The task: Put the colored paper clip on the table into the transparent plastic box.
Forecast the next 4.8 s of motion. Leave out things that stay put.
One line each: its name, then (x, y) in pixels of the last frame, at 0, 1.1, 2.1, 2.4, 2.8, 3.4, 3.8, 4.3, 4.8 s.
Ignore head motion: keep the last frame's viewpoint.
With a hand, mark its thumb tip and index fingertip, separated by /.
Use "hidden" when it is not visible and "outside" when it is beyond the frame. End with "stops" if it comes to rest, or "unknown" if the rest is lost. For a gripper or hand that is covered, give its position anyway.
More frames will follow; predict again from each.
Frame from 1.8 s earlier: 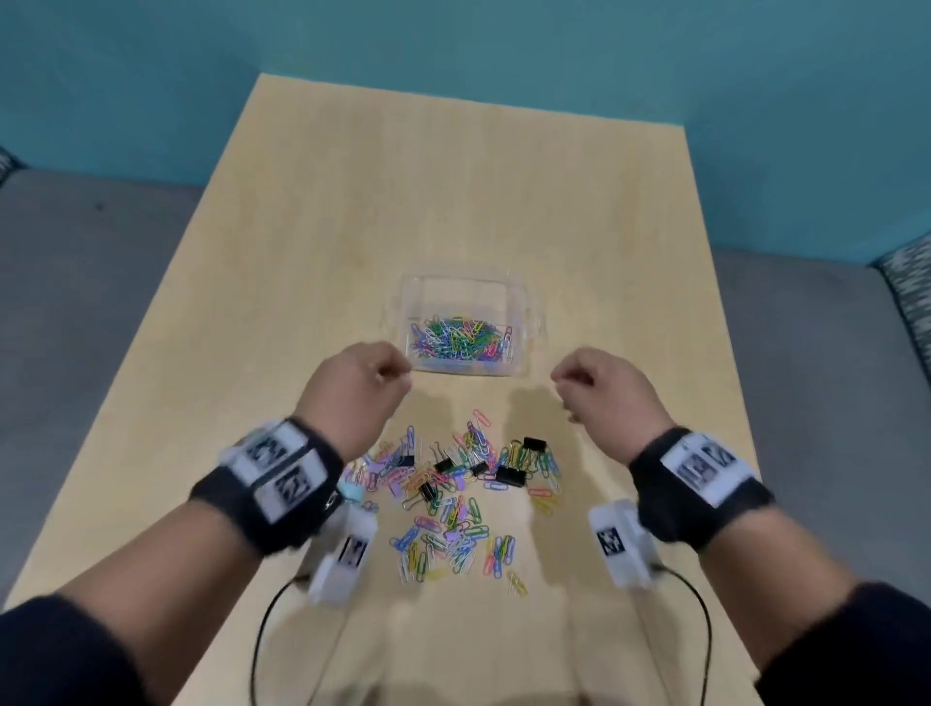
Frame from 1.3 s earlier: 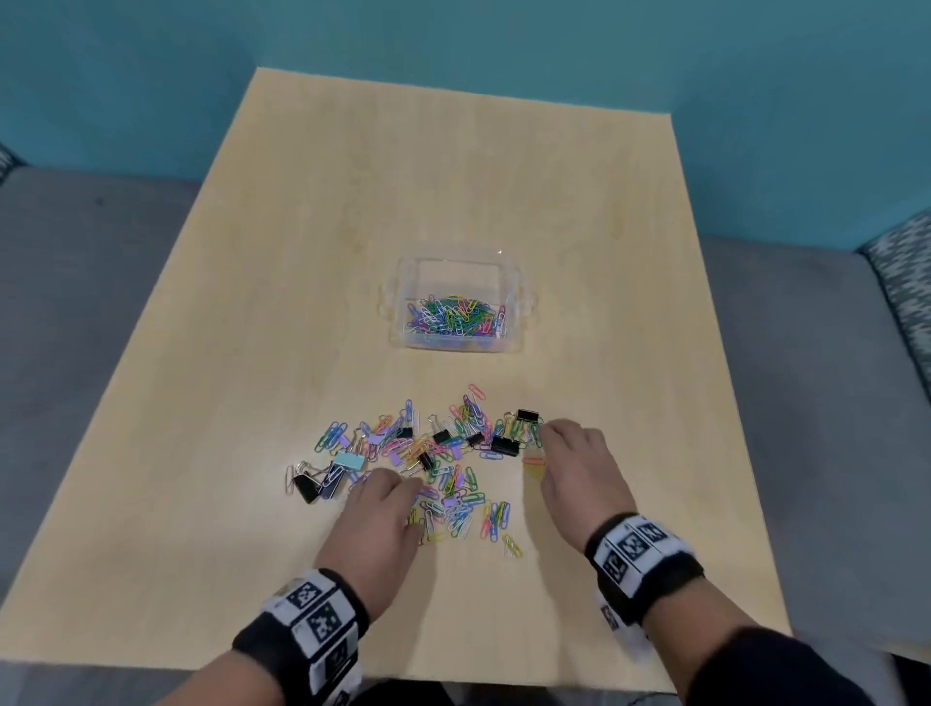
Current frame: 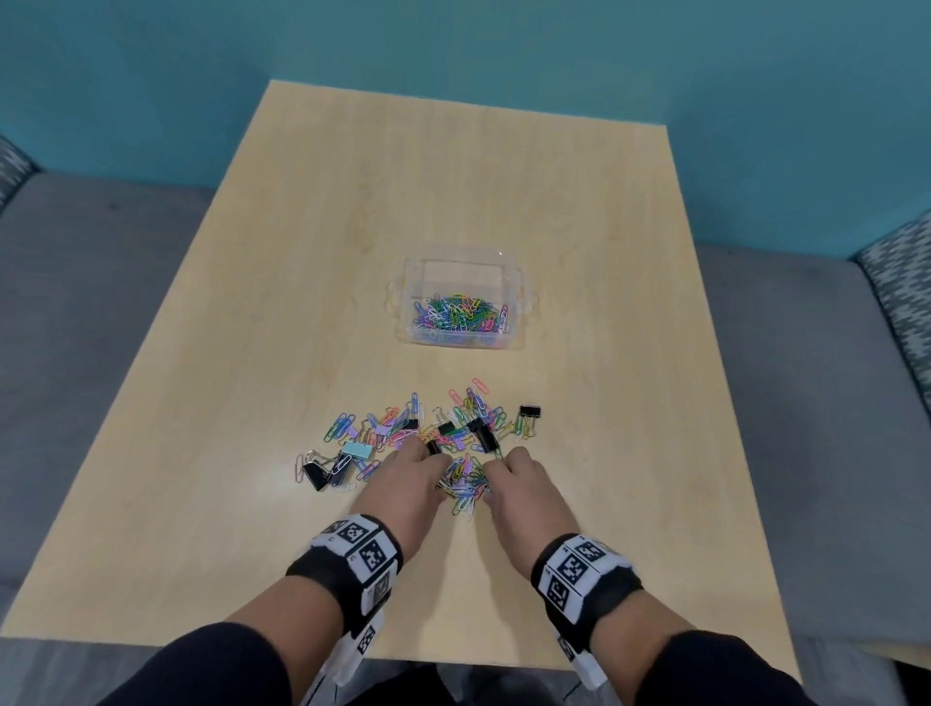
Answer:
left hand: (438, 493)/(443, 468) (432, 398)/(423, 402) (446, 523)/(438, 464) (451, 482)/(456, 446) (436, 484)/(433, 483) (411, 487)/(421, 486) (431, 307)/(437, 304) (398, 482)/(388, 466) (444, 487)/(446, 437)
right hand: (492, 499)/(489, 485) (517, 400)/(529, 386) (497, 519)/(498, 471) (478, 486)/(476, 460) (498, 482)/(494, 486) (517, 481)/(514, 481) (508, 312)/(511, 305) (538, 471)/(534, 453) (463, 492)/(474, 435)

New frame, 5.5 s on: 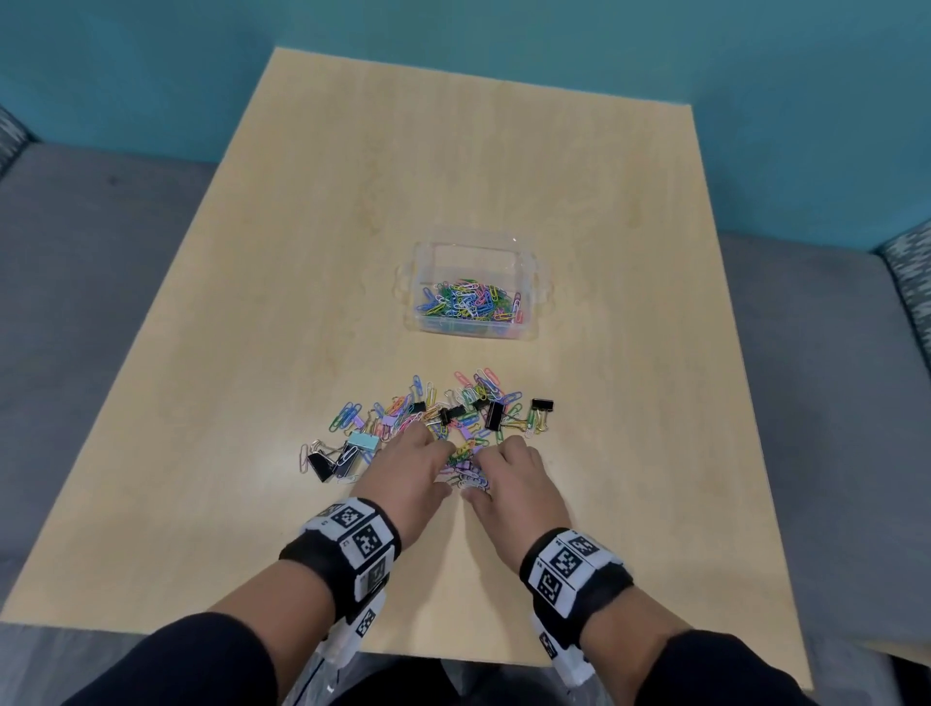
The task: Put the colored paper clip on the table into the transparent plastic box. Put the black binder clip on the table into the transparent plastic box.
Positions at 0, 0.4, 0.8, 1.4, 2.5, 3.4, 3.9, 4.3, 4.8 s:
medium black binder clip: (541, 406) (541, 406) (541, 406) (541, 406) (562, 427) (595, 419) (613, 415) stops
light blue binder clip: (364, 441) (364, 441) (364, 441) (364, 441) (364, 441) (364, 441) (372, 444) (375, 437) (297, 419)
bunch of colored paper clips: (464, 466) (461, 460) (453, 444) stops
left hand: (447, 484)/(450, 450) (435, 473)/(430, 469) (406, 510)/(427, 486) (433, 357)/(426, 368) (410, 472)/(417, 468) (388, 509)/(395, 507) (376, 459)/(363, 445) (383, 439)/(365, 429) (318, 415)/(295, 411)
right hand: (466, 488)/(475, 465) (491, 491)/(489, 487) (528, 525)/(523, 508) (533, 367)/(541, 372) (582, 430)/(572, 427) (614, 416)/(611, 411) (515, 447)/(499, 427) (518, 412)/(509, 401) (487, 434)/(489, 415)

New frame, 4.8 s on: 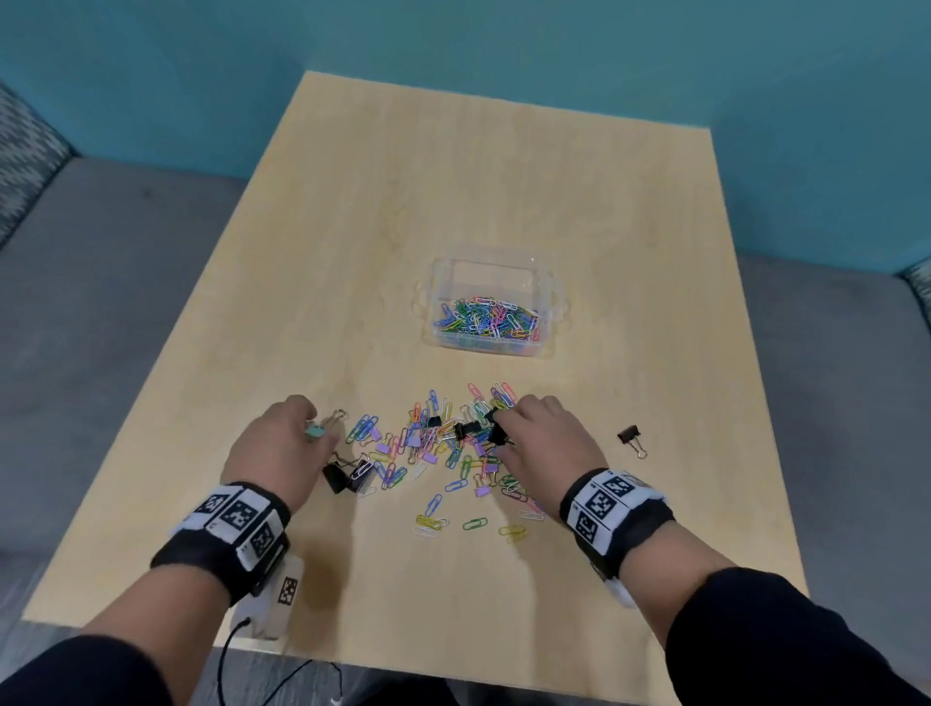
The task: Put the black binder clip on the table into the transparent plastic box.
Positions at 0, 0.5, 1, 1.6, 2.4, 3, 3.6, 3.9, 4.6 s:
large black binder clip: (498, 434) (502, 428) (566, 397) (577, 402) (591, 408) stops
black binder clip: (361, 475) (358, 473) (360, 478) (339, 480) (339, 480) (320, 468) stops
bunch of colored paper clips: (460, 457) (460, 457) (460, 457) (460, 457) (460, 457) (475, 462) (454, 478) stops
left hand: (337, 426)/(313, 422) (365, 483)/(350, 474) (362, 489)/(358, 483) (395, 522)/(432, 478) (307, 512)/(294, 489) (346, 547)/(342, 502) (414, 552)/(403, 500) (431, 535)/(420, 481) (441, 498)/(443, 457)
right hand: (502, 451)/(504, 432) (504, 440)/(503, 422) (552, 404)/(556, 388) (599, 418)/(588, 403) (539, 469)/(504, 413) (565, 515)/(544, 458) (533, 516)/(525, 465) (509, 532)/(499, 479) (482, 491)/(471, 450)

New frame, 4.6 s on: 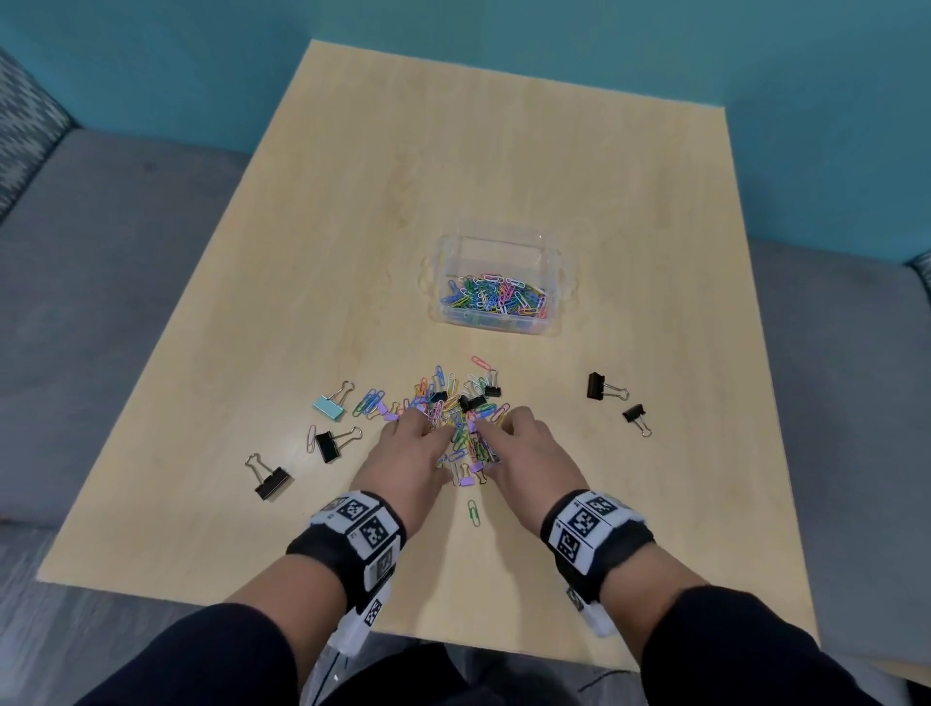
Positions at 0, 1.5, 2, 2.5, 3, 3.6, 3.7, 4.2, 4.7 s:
left hand: (446, 472)/(448, 432) (489, 268)/(495, 254) (412, 492)/(404, 468) (458, 481)/(440, 441) (417, 462)/(419, 464) (410, 457)/(423, 452) (412, 455)/(422, 454) (444, 319)/(453, 318) (403, 379)/(411, 377)
right hand: (487, 466)/(477, 425) (536, 280)/(536, 271) (549, 508)/(547, 443) (505, 456)/(506, 428) (526, 459)/(522, 448) (555, 447)/(547, 440) (560, 446)/(555, 437) (552, 334)/(556, 321) (559, 388)/(547, 382)

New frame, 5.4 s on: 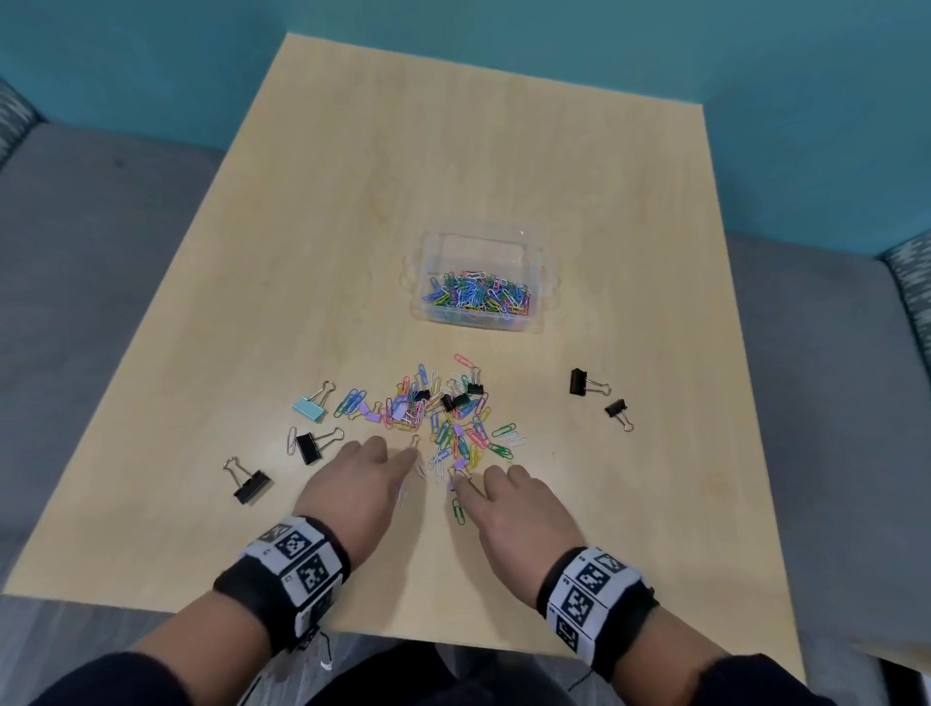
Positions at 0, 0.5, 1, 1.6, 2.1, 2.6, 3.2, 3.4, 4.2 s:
light blue binder clip: (310, 409) (310, 409) (310, 409) (310, 409) (310, 409) (310, 409) (302, 404) (280, 412) (288, 414)
small purple binder clip: (455, 482) (527, 527) (607, 445) stops
small purple binder clip: hidden (466, 468) (466, 468) (500, 520) (591, 469) stops
small purple binder clip: (415, 448) (348, 472) (298, 471) stops
left hand: (376, 486)/(410, 449) (305, 539)/(341, 489) (323, 505)/(337, 465) (327, 512)/(338, 462) (287, 481)/(298, 461) (234, 542)/(256, 511) (342, 443)/(351, 390) (327, 454)/(343, 411) (339, 504)/(345, 481)
right hand: (499, 539)/(466, 486) (600, 596)/(542, 531) (556, 554)/(510, 487) (540, 576)/(493, 517) (607, 516)/(586, 460) (578, 539)/(561, 479) (531, 561)/(508, 507) (541, 565)/(514, 513) (546, 574)/(518, 524)

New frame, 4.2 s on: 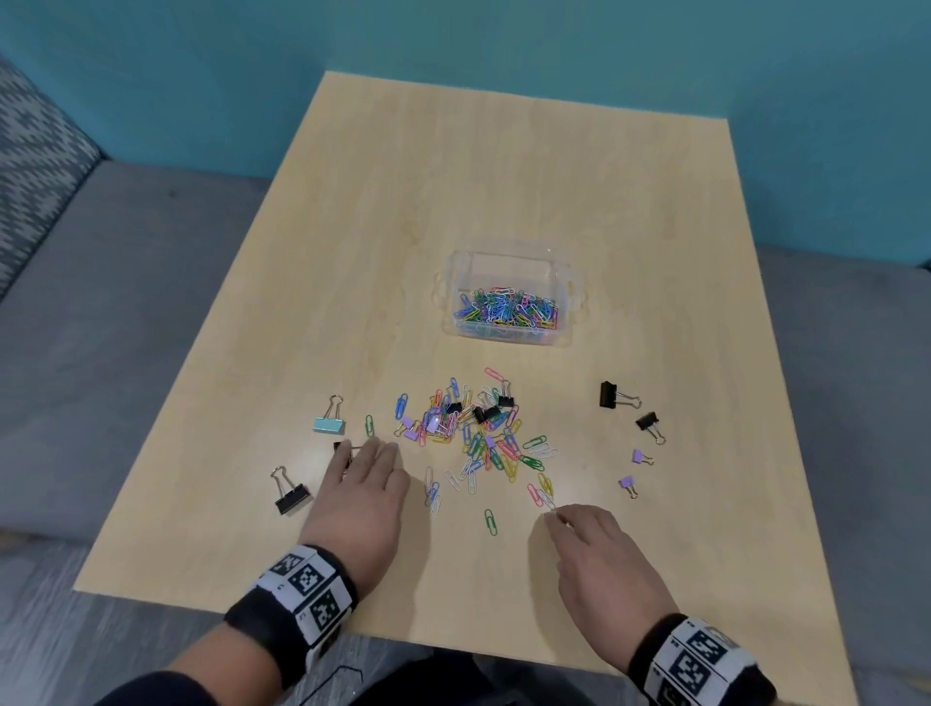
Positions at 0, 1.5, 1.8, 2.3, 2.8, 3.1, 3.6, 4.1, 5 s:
small purple binder clip: (412, 432) (375, 471) (372, 470) (367, 468) stops
left hand: (377, 511)/(381, 491) (344, 558)/(360, 520) (366, 512)/(359, 492) (413, 464)/(409, 416) (421, 527)/(423, 483) (450, 550)/(456, 513) (491, 502)/(490, 440) (456, 517)/(483, 490) (453, 491)/(473, 476)
right hand: (580, 587)/(551, 536) (580, 590)/(552, 540) (578, 584)/(551, 537) (574, 587)/(549, 538) (568, 501)/(543, 460) (549, 530)/(520, 487) (502, 493)/(509, 428) (528, 482)/(514, 471) (527, 465)/(518, 457)

